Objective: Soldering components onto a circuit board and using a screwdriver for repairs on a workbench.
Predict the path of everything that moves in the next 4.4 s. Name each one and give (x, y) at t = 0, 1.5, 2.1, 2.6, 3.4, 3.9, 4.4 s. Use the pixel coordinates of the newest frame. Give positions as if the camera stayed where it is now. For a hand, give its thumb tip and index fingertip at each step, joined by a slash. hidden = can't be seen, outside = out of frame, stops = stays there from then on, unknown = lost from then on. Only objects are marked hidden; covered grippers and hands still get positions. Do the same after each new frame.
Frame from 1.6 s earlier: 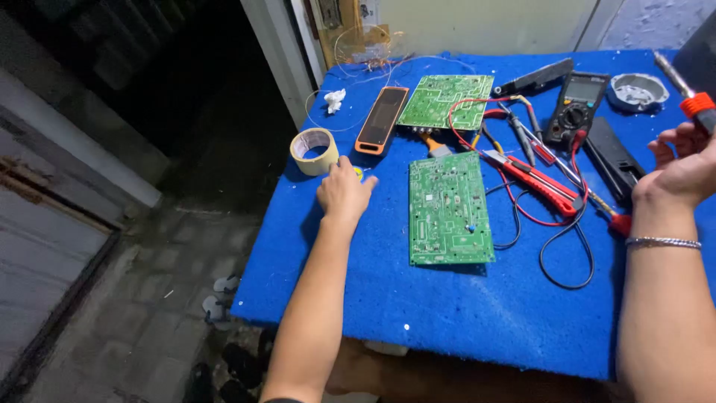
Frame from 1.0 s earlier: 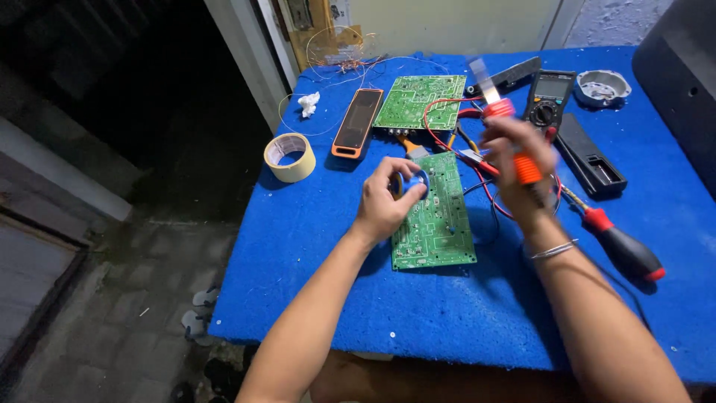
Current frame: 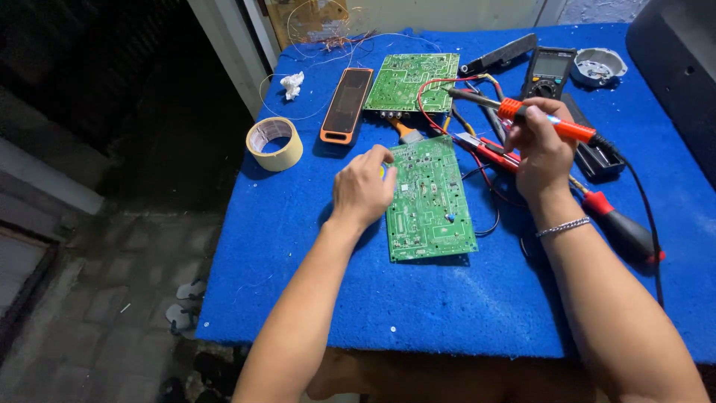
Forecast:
orange soldering iron: (521, 113) (500, 120) stops
right hand: (530, 112)/(527, 106) (514, 97)/(510, 116) (509, 100)/(506, 117) (508, 100)/(504, 120) (503, 97)/(501, 116) (507, 98)/(510, 115) (504, 102)/(504, 120)

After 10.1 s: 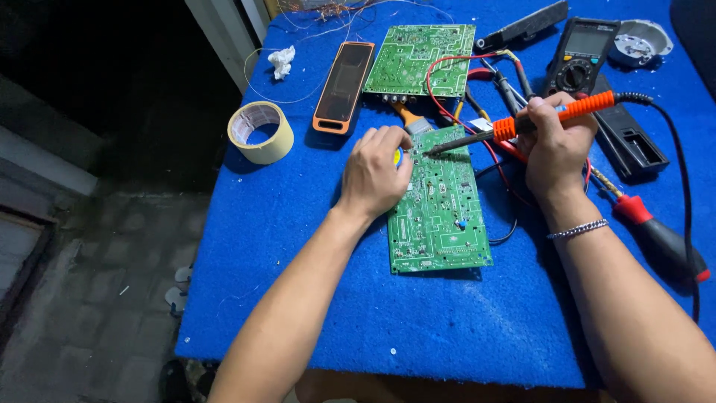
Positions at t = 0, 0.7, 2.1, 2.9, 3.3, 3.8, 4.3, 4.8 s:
blue and yellow solder spool: (396, 159) (397, 164) (394, 163) (388, 159) (392, 164) (402, 165) (404, 167) (407, 168)

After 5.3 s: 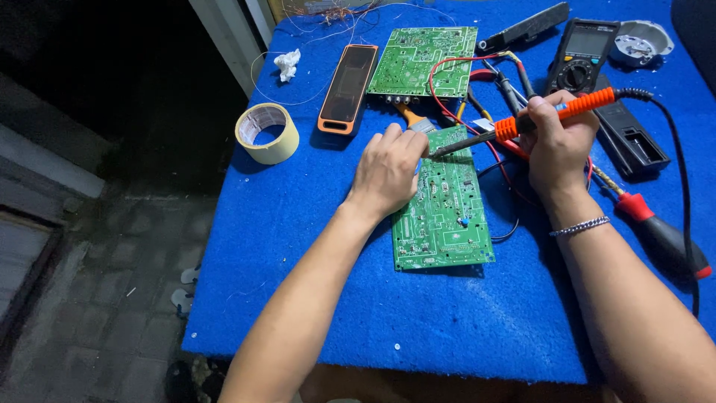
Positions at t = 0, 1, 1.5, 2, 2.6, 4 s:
orange soldering iron: (520, 124) (521, 124) (519, 128) (547, 114) (565, 107) (558, 111)
blue and yellow solder spool: (417, 167) (368, 158) (347, 155) stops
long green circuit board: (441, 198) (441, 198) (441, 198) (441, 198) (439, 182) (444, 180)
left hand: (405, 165)/(417, 154) (395, 123)/(387, 117) unknown
right hand: (533, 100)/(534, 120) (536, 99)/(535, 114) (537, 99)/(529, 116) (568, 89)/(548, 108) (597, 80)/(565, 98) (592, 84)/(571, 106)

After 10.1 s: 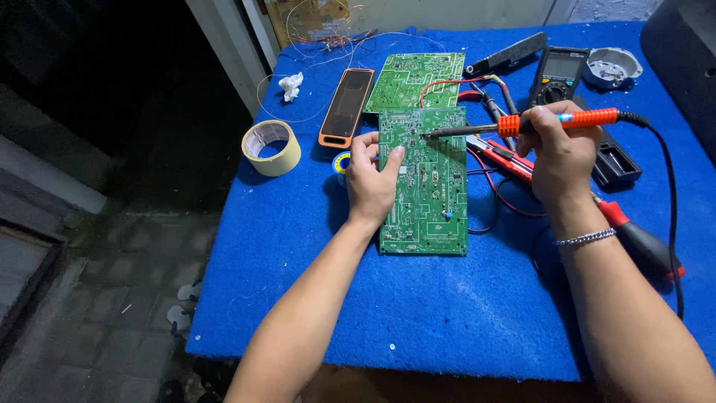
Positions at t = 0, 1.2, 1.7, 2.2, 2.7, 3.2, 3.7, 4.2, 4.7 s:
right hand: (535, 108)/(532, 120) (532, 110)/(530, 123) (536, 110)/(530, 122) (538, 109)/(532, 121) (536, 111)/(530, 121) (533, 112)/(526, 123) (530, 114)/(525, 121) (519, 120)/(521, 121) (522, 122)/(520, 124)

